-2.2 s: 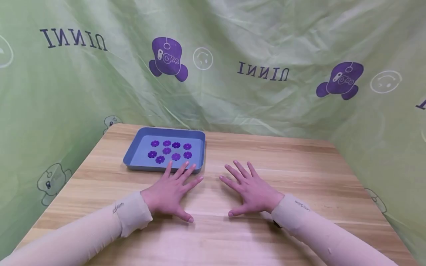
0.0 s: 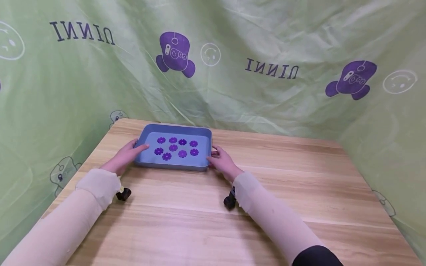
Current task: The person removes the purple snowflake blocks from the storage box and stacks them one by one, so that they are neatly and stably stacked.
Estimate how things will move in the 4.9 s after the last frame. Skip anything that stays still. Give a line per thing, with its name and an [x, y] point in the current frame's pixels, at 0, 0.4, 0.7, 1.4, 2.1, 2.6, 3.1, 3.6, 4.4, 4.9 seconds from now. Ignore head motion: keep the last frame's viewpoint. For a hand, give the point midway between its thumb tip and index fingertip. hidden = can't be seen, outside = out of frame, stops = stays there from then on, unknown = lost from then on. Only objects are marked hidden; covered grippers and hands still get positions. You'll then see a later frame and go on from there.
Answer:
blue storage tray: [174, 147] [186, 152] [199, 159] [216, 167] [223, 170] [222, 174] stops
purple snowflake block: [158, 151] [172, 157] [184, 163] [199, 170] [205, 174] stops
purple snowflake block: [166, 157] [180, 162] [192, 168] [208, 177] [214, 181] [214, 185] stops
purple snowflake block: [161, 140] [173, 145] [184, 150] [199, 157] [205, 161] stops
left hand: [141, 142] [152, 149] [164, 156] [179, 165] [185, 170] [185, 171] [184, 175] [184, 172] [198, 169] [202, 171]
right hand: [209, 151] [224, 156] [238, 163] [256, 173] [258, 173] unknown

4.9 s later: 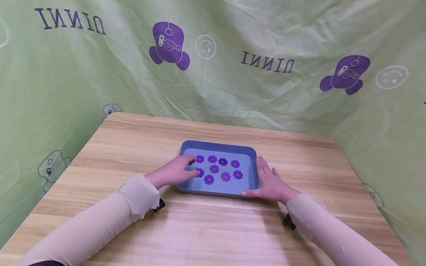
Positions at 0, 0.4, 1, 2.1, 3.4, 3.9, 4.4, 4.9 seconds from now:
purple snowflake block: [200, 173] [200, 171] [200, 171] [196, 164] [156, 153] [152, 158] stops
left hand: [197, 166] [202, 166] [200, 167] [195, 162] [152, 152] [146, 156] stops

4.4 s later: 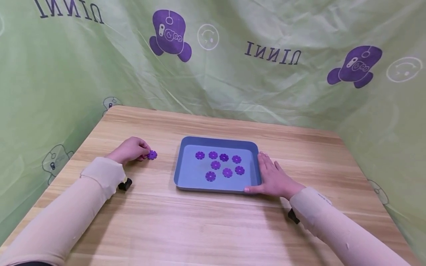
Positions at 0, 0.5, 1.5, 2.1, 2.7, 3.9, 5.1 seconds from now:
purple snowflake block: [210, 176] [210, 176] [210, 176] [212, 176] [211, 175] [201, 162] [170, 144]
left hand: [148, 154] [148, 154] [202, 159] [210, 178] [208, 179] [198, 161] [165, 145]

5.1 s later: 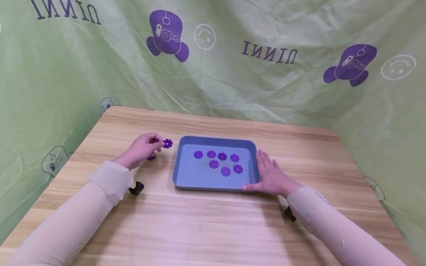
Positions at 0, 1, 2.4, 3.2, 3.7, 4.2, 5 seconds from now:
purple snowflake block: [168, 143] [150, 147] [148, 154] stops
left hand: [163, 144] [146, 146] [143, 152] stops

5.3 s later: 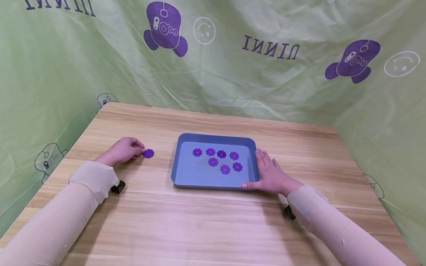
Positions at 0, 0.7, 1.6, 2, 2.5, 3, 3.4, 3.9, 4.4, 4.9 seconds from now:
left hand: [142, 151] [149, 156] [148, 150] [150, 138] [173, 136] [196, 141] [194, 148] [197, 154] [195, 155] [195, 151]

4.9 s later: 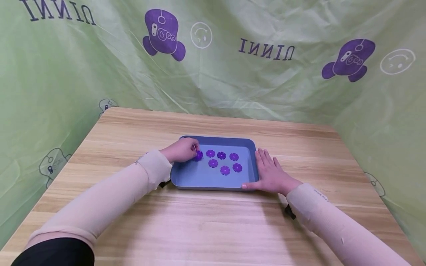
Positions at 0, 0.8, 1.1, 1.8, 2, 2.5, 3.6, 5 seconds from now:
purple snowflake block: [198, 155] [180, 143] [166, 142] [150, 148] [148, 151] [147, 153] [149, 154] [150, 155]
left hand: [194, 153] [175, 142] [161, 140] [145, 146] [144, 148] [142, 152] [144, 152] [174, 136]

